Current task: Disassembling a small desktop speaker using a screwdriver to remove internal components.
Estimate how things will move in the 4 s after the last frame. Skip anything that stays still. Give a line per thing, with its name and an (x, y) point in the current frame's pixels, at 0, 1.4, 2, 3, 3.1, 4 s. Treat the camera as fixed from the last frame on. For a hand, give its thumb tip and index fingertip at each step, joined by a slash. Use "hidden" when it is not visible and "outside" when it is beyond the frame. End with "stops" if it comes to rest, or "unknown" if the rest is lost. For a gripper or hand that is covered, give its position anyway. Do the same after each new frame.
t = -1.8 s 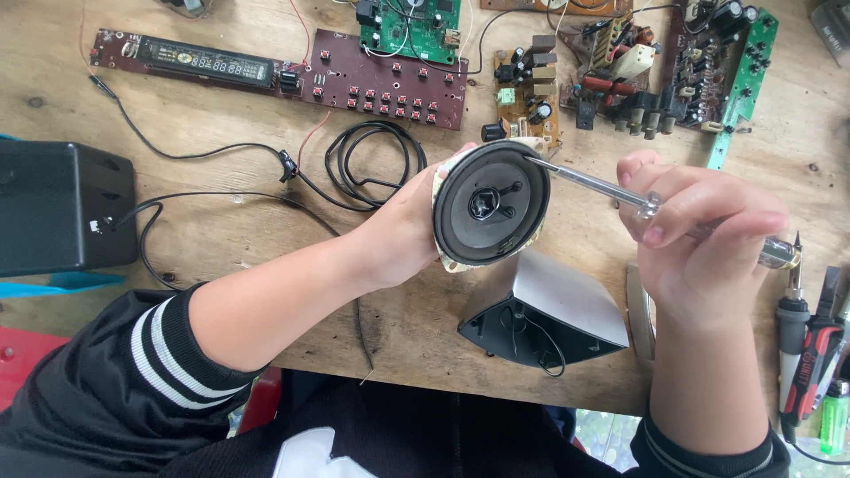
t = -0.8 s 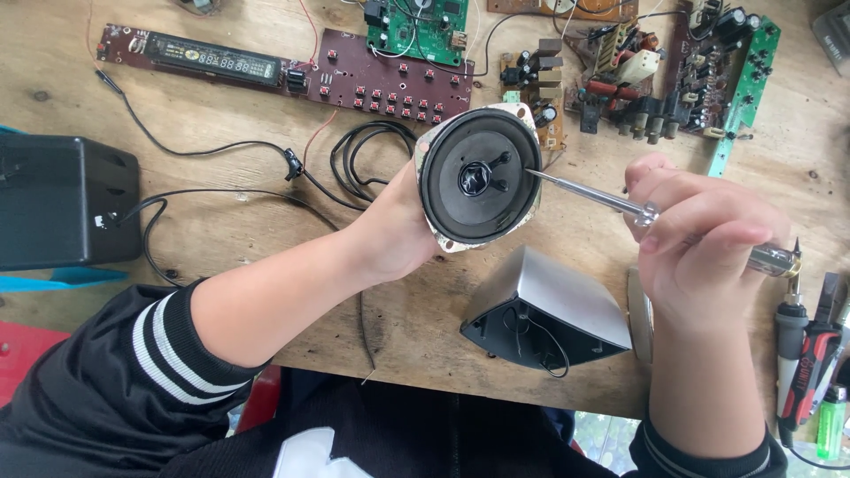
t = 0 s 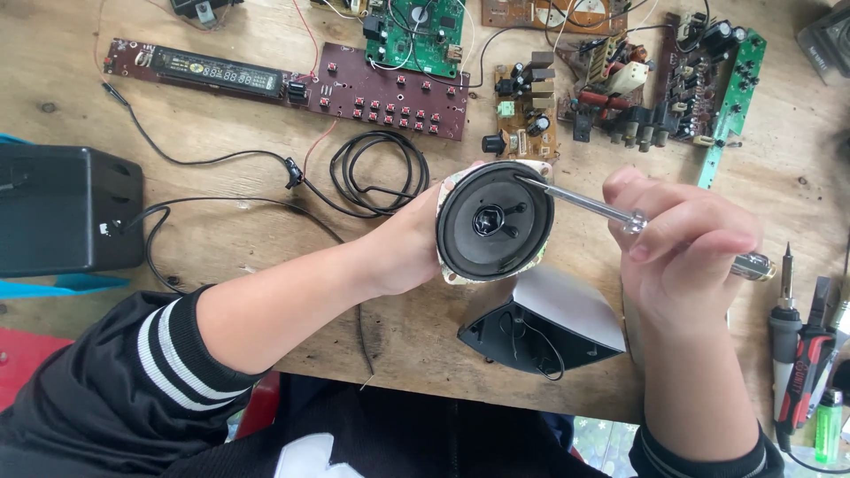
round black speaker driver: (493, 222) (496, 235) (481, 208) (481, 183) (479, 180) (579, 234)
clear-handled screwdriver: (644, 226) (585, 286) (679, 256) (736, 258) stops
left hand: (499, 224)/(541, 182) (487, 194)/(521, 222) (488, 191)/(521, 178) (463, 135)/(512, 152) (459, 128)/(515, 156) (490, 207)/(557, 159)
right hand: (739, 241)/(641, 260) (641, 307)/(584, 320) (756, 245)/(670, 293) (728, 149)/(758, 162) (738, 125)/(734, 132) (525, 300)/(626, 177)

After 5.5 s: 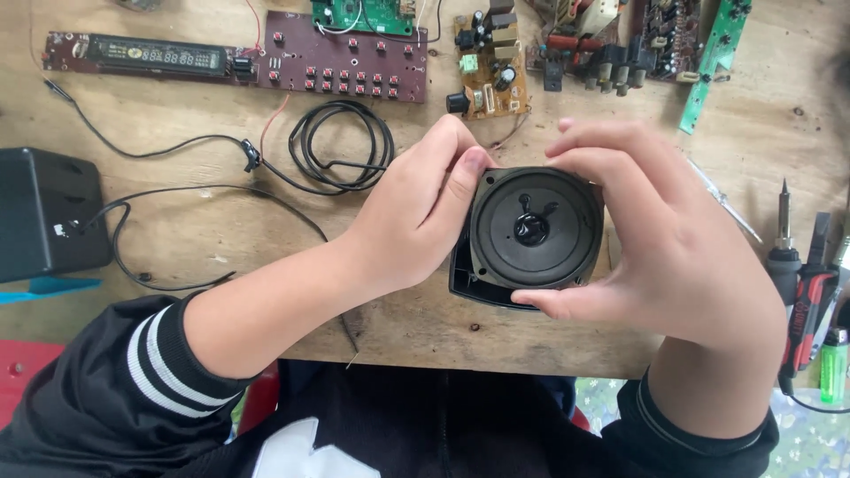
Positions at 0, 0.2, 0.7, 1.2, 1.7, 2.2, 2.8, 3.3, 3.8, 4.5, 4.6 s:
round black speaker driver: (534, 228) (529, 237) (548, 221) (580, 193) (642, 172) (557, 207) (552, 215) (556, 224) stops
gray speaker enclosure with black interior: (511, 259) (516, 261) (530, 254) (539, 234) (549, 225) (545, 220) (546, 222) stops
left hand: (474, 152)/(484, 170) (478, 152)/(476, 170) (484, 191)/(514, 153) (502, 204)/(519, 139) (497, 201)/(519, 140) (489, 187)/(510, 135) (488, 184)/(517, 149) (492, 193)/(517, 150) (502, 193)/(522, 151) stops
right hand: (515, 297)/(556, 169) (514, 305)/(548, 178) (535, 279)/(580, 168) (555, 258)/(614, 148) (633, 241)/(646, 129) (544, 275)/(587, 161) (533, 276)/(580, 159) (534, 285)/(586, 184) (542, 282)/(556, 237) (552, 286)/(559, 236) (552, 286)/(563, 232)

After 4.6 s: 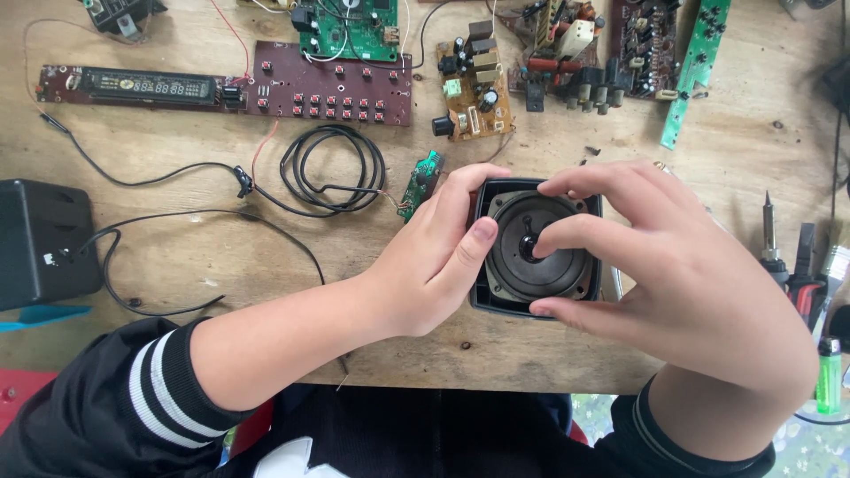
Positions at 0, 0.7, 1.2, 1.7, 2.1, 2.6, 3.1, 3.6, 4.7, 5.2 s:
round black speaker driver: (537, 246) (546, 257) (551, 261) (549, 261) (548, 260) (553, 264) (552, 269) (557, 270) (557, 260) (556, 253)
gray speaker enclosure with black interior: (535, 247) (542, 258) (546, 263) (548, 262) (549, 260) (557, 265) (557, 268) (564, 269) (562, 259) (556, 251)
left hand: (487, 222)/(506, 174) (510, 247)/(522, 185) (511, 251)/(520, 188) (514, 248)/(524, 185) (516, 245)/(531, 178) (523, 250)/(533, 181) (532, 278)/(537, 175) (538, 274)/(539, 169) (528, 247)/(528, 153) (519, 242)/(518, 150)
right hand: (539, 306)/(547, 253) (535, 315)/(555, 233) (557, 306)/(569, 201) (559, 291)/(568, 220) (560, 287)/(569, 211) (566, 292)/(571, 218) (565, 295)/(564, 213) (565, 297)/(569, 215) (557, 323)/(565, 201) (567, 309)/(554, 200)

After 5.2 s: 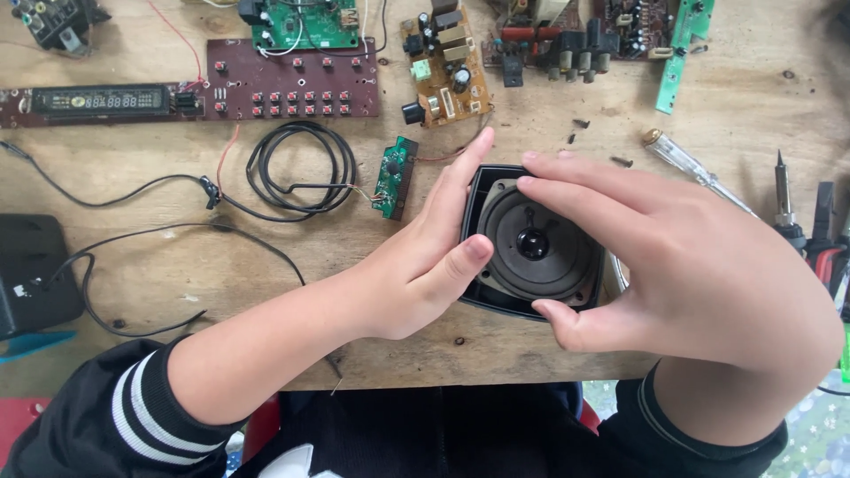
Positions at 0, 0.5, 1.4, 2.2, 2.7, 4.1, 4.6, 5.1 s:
round black speaker driver: (535, 244) (533, 211) (540, 219) (817, 88) outside (515, 260) (469, 229) (455, 238)
gray speaker enclosure with black interior: (531, 244) (527, 238) (534, 244) (548, 264) (542, 254) (464, 256) (436, 221) (430, 221)
left hand: (484, 241)/(487, 134) (482, 271)/(480, 142) (523, 331)/(499, 147) (522, 344)/(506, 166) (516, 338)/(493, 158) (385, 222)/(480, 181) (376, 150)/(459, 157) (380, 147)/(455, 162)
right hand: (552, 303)/(528, 187) (568, 244)/(560, 233) (561, 272)/(562, 238) outside outside (489, 339)/(510, 266) (457, 305)/(439, 224) (452, 309)/(427, 232)

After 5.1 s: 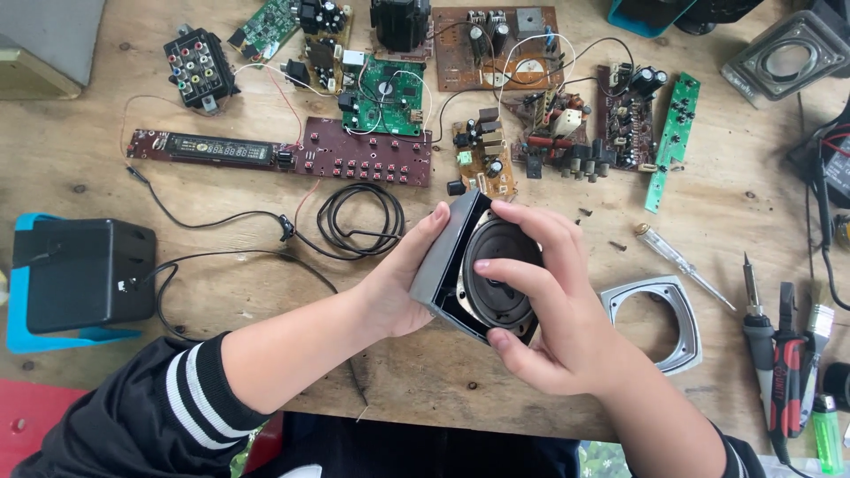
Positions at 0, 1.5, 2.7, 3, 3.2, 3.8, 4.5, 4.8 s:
round black speaker driver: (502, 275) (482, 304) (482, 298) (482, 285) (483, 282) (502, 280) stops
gray speaker enclosure with black interior: (471, 268) (468, 298) (469, 291) (467, 283) (474, 279) (499, 276) stops
left hand: (444, 207)/(494, 226) (438, 221)/(506, 239) (435, 215)/(504, 230) (430, 208)/(492, 234) (435, 202)/(498, 238) (479, 262)/(494, 214) (481, 265)/(486, 216) (482, 272)/(487, 218)
right hand: (495, 328)/(481, 269) (465, 372)/(501, 248) (471, 385)/(498, 236) (456, 382)/(493, 227) (461, 354)/(498, 224) (498, 328)/(501, 229) (484, 327)/(494, 225) (484, 327)/(494, 229)

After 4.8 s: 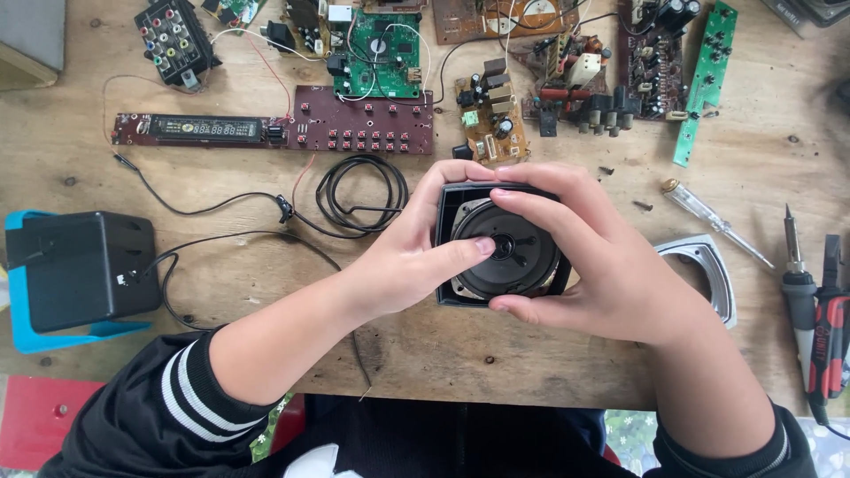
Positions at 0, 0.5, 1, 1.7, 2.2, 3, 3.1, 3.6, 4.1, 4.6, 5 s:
round black speaker driver: (505, 247) (506, 245) (513, 262) (526, 298) (536, 310) (531, 315) (531, 315) (528, 309) (527, 312) (531, 301) (513, 295)
gray speaker enclosure with black interior: (502, 244) (504, 241) (510, 254) (519, 291) (517, 301) (525, 310) (527, 310) (528, 306) (529, 307) (533, 302) (515, 296)
silver speaker front frame: (691, 281) (691, 281) (691, 281) (575, 330) (560, 317) (574, 304) (583, 300) (602, 279) (622, 272) (641, 273) (592, 315)
left hand: (486, 242)/(490, 182) (486, 241)/(487, 179) (494, 253)/(500, 193) (509, 279)/(517, 227) (506, 290)/(512, 238) (511, 328)/(520, 219) (512, 328)/(520, 219) (510, 329)/(521, 217) (511, 339)/(520, 195) (482, 250)/(514, 198) (462, 222)/(509, 207)
right hand: (491, 302)/(496, 194) (512, 301)/(534, 160) (623, 343)/(719, 275) (560, 387)/(596, 298) (542, 382)/(583, 280) (545, 385)/(633, 280) (551, 380)/(643, 280) (543, 332)/(658, 281) (550, 314)/(664, 289) (559, 315)/(688, 304) (560, 411)/(673, 331)

